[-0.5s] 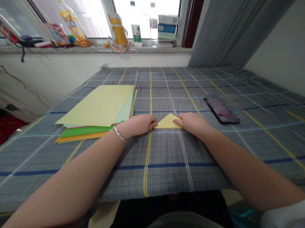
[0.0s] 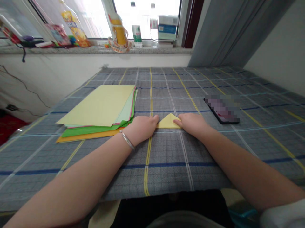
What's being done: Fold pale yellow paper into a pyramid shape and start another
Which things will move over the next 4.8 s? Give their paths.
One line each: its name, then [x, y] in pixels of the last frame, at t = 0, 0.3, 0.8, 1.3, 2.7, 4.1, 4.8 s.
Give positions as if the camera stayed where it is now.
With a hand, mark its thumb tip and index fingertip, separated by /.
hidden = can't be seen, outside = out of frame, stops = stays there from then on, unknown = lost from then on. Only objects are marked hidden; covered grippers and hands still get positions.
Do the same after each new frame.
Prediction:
left hand: [155, 124]/[154, 124] [155, 118]/[157, 118] [171, 125]/[174, 116] [173, 125]/[174, 115] unknown
right hand: [174, 120]/[180, 123] [174, 120]/[180, 123] [175, 120]/[180, 122] [173, 123]/[182, 125] [181, 128]/[189, 128] [190, 123]/[190, 123] [179, 129]/[179, 128]

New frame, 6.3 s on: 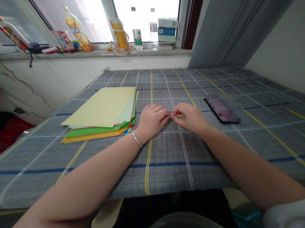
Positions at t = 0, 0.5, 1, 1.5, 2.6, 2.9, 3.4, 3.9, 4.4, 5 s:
folded pale yellow paper: [172, 116] [172, 114] [171, 110] [171, 109] [172, 110] [172, 109] [171, 110] [170, 111] [171, 114] [165, 106]
left hand: [170, 116]/[168, 116] [168, 115]/[166, 116] [162, 110]/[159, 112] [162, 110]/[160, 112] [165, 114]/[161, 115] [163, 113]/[159, 114] [161, 112]/[157, 114] [166, 116]/[164, 111] [167, 115]/[164, 116] [156, 106]/[156, 108]
right hand: [174, 116]/[174, 117] [178, 116]/[178, 117] [182, 112]/[183, 112] [182, 110]/[185, 110] [179, 112]/[182, 114] [181, 111]/[184, 112] [182, 111]/[184, 114] [180, 113]/[182, 115] [177, 115]/[178, 117] [184, 109]/[185, 109]

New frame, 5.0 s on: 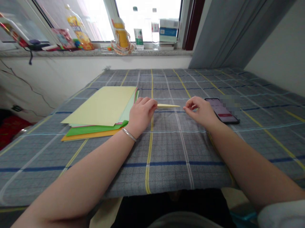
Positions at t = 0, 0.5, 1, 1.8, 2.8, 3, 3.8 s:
folded pale yellow paper: [166, 106] [171, 117] [168, 115] [168, 113] [171, 116] [171, 117] [171, 122]
left hand: [156, 106]/[157, 108] [166, 114]/[166, 114] [170, 117]/[166, 103] [170, 114]/[165, 97] [169, 118]/[175, 103] [168, 120]/[176, 107] [161, 122]/[170, 110]
right hand: [184, 109]/[185, 109] [175, 120]/[171, 116] [172, 122]/[167, 115] [169, 117]/[165, 106] [175, 114]/[168, 110] [174, 115]/[168, 113] [178, 118]/[168, 111]

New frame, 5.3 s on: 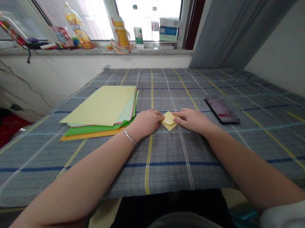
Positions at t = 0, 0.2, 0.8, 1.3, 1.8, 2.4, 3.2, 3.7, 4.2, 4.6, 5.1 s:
folded pale yellow paper: [169, 120] [170, 120] [172, 121] [172, 121] [171, 120] [170, 120] [170, 117] [172, 112] stops
left hand: [160, 121]/[164, 120] [163, 121]/[164, 119] [168, 123]/[169, 114] [170, 123]/[170, 115] [171, 123]/[164, 121] [166, 122]/[158, 121] [166, 114]/[162, 117] [172, 119]/[172, 114] [171, 119]/[172, 119] [168, 113]/[165, 117] [169, 115]/[165, 122]
right hand: [174, 119]/[171, 115] [172, 123]/[171, 114] [169, 127]/[170, 116] [167, 128]/[170, 115] [167, 127]/[176, 122] [168, 127]/[179, 123] [173, 116]/[180, 120] [170, 119]/[169, 118] [172, 122]/[169, 120] stops

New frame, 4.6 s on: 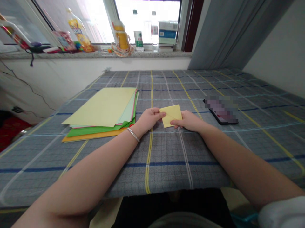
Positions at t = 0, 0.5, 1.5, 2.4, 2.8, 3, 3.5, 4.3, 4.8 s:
left hand: [167, 113]/[165, 118] [169, 116]/[165, 123] [165, 112]/[165, 111] [168, 116]/[168, 115] [166, 115]/[166, 113] [166, 115]/[166, 113] [167, 116]/[168, 113] [170, 114]/[168, 115] [171, 115]/[171, 116]
right hand: [171, 123]/[170, 124] [171, 122]/[170, 121] [172, 118]/[175, 122] [176, 115]/[175, 117] [181, 113]/[180, 115] [179, 116]/[178, 116] [174, 115]/[174, 116] [173, 113]/[173, 114] [174, 115]/[173, 117]

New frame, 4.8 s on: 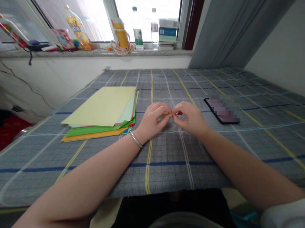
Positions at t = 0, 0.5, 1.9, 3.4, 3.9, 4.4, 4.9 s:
folded pale yellow paper: [169, 115] [168, 114] [169, 117] [169, 117] [170, 113] [174, 115] [175, 118]
left hand: [171, 115]/[171, 116] [164, 108]/[165, 108] [150, 111]/[156, 117] [154, 113]/[148, 117] [154, 111]/[152, 115] [164, 116]/[162, 114] [166, 120]/[165, 118]
right hand: [175, 115]/[173, 117] [177, 112]/[179, 112] [188, 111]/[183, 116] [184, 112]/[190, 116] [185, 108]/[191, 111] [178, 118]/[176, 115] [175, 119]/[179, 120]

